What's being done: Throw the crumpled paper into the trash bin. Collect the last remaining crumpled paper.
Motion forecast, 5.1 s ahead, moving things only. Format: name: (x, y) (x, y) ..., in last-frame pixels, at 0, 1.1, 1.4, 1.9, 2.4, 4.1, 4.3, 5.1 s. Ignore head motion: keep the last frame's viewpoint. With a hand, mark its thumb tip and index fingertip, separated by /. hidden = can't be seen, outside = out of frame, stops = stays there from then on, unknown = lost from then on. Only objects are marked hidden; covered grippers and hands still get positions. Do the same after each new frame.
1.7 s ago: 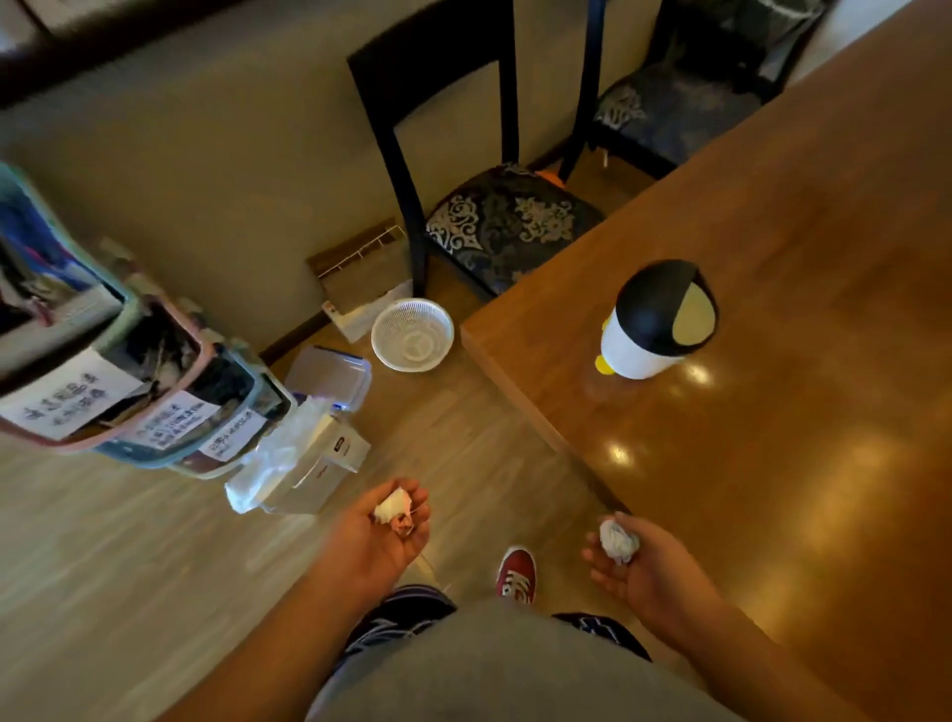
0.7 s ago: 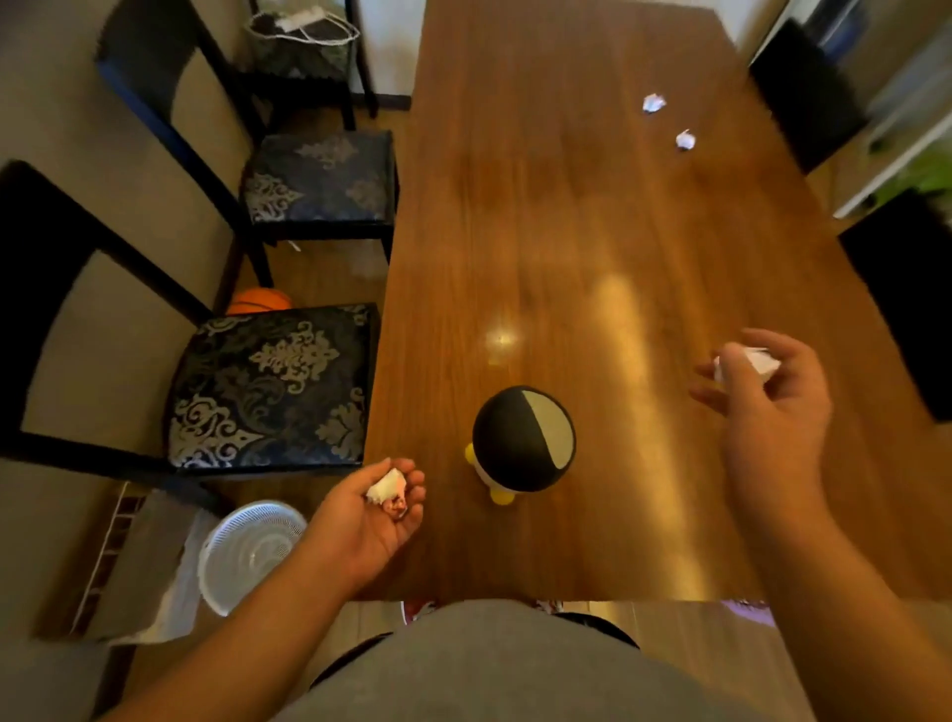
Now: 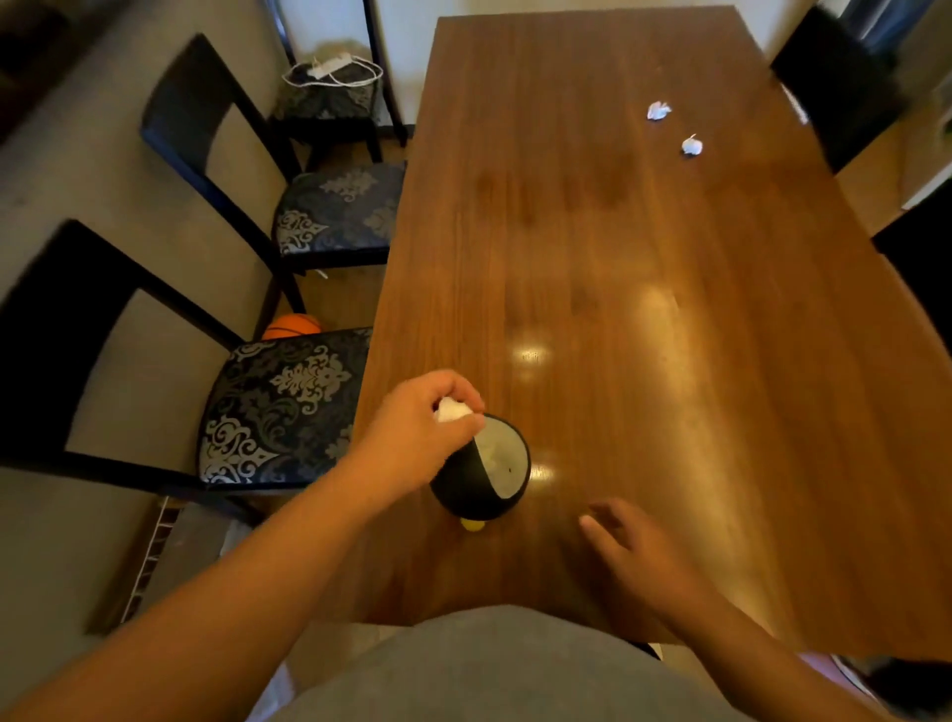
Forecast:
left hand: (482, 415)/(481, 412) (544, 677)/(539, 675) (488, 717)/(477, 716) outside outside unknown
right hand: (582, 519)/(581, 502) (641, 675)/(642, 669) outside outside outside outside outside outside

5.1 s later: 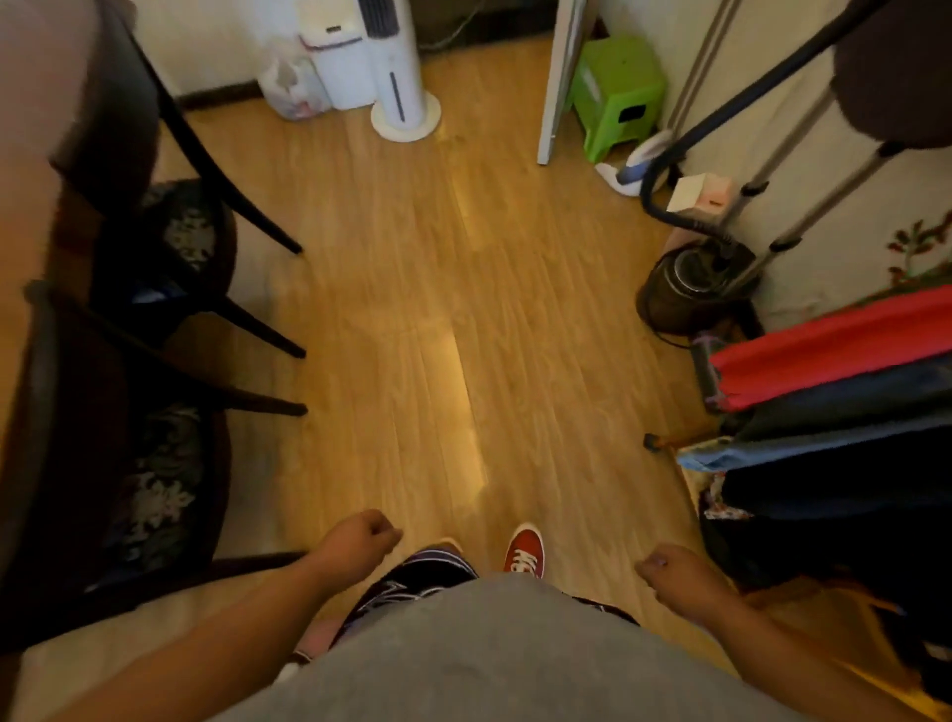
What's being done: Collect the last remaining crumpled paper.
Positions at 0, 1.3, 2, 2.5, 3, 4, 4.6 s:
left hand: (399, 531)/(394, 543) (342, 199)/(343, 211) (169, 124)/(175, 130) outside outside outside outside
right hand: (636, 568)/(650, 584) (504, 172)/(516, 177) (191, 30)/(196, 40) outside outside outside outside

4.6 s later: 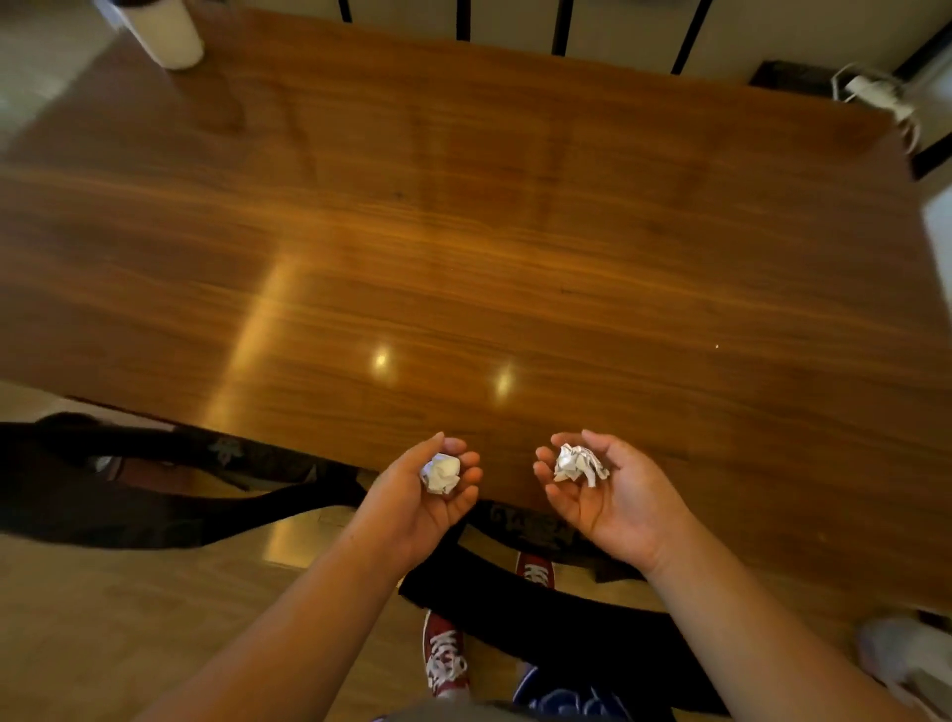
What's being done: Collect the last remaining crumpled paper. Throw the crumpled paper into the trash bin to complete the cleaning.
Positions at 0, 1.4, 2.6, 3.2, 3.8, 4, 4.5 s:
crumpled white paper ball: (440, 473) outside outside outside outside outside outside
crumpled white paper wad: (579, 464) outside outside outside outside outside outside
left hand: (448, 437)/(466, 450) outside outside outside outside outside outside
right hand: (578, 434)/(545, 440) outside outside outside outside outside outside

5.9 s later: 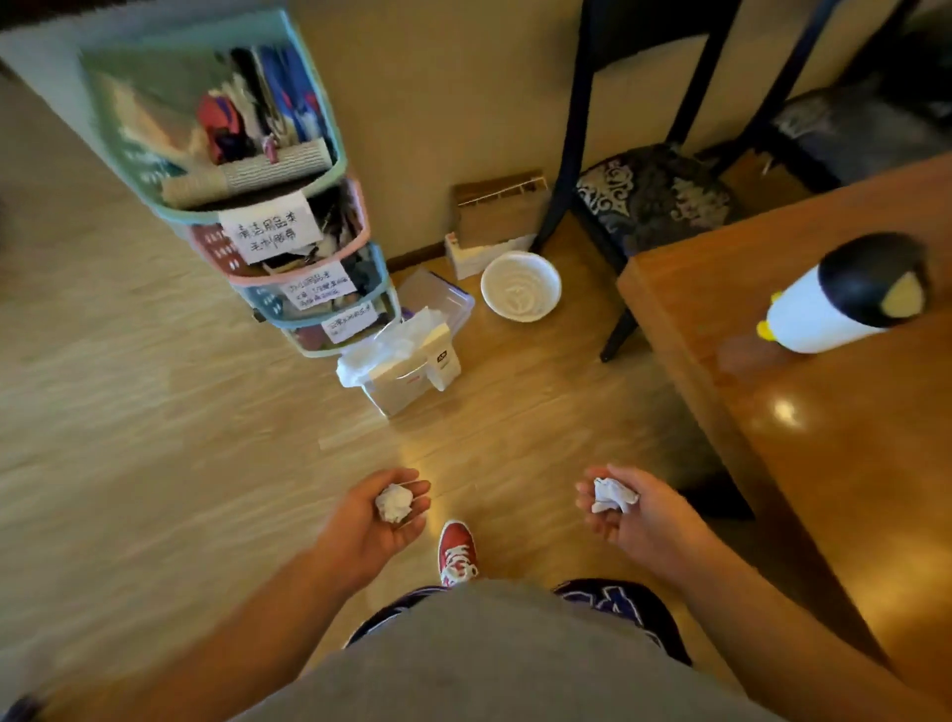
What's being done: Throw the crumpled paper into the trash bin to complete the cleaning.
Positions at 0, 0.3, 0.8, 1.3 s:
crumpled white paper ball: (393, 503) (533, 386) (753, 271) (806, 210)
crumpled white paper wad: (613, 496) (731, 506) outside outside
left hand: (406, 477)/(417, 479) (546, 365)/(560, 376) (769, 250)/(786, 266) (826, 189)/(839, 209)
right hand: (604, 468)/(586, 476) (723, 480)/(707, 478) outside outside

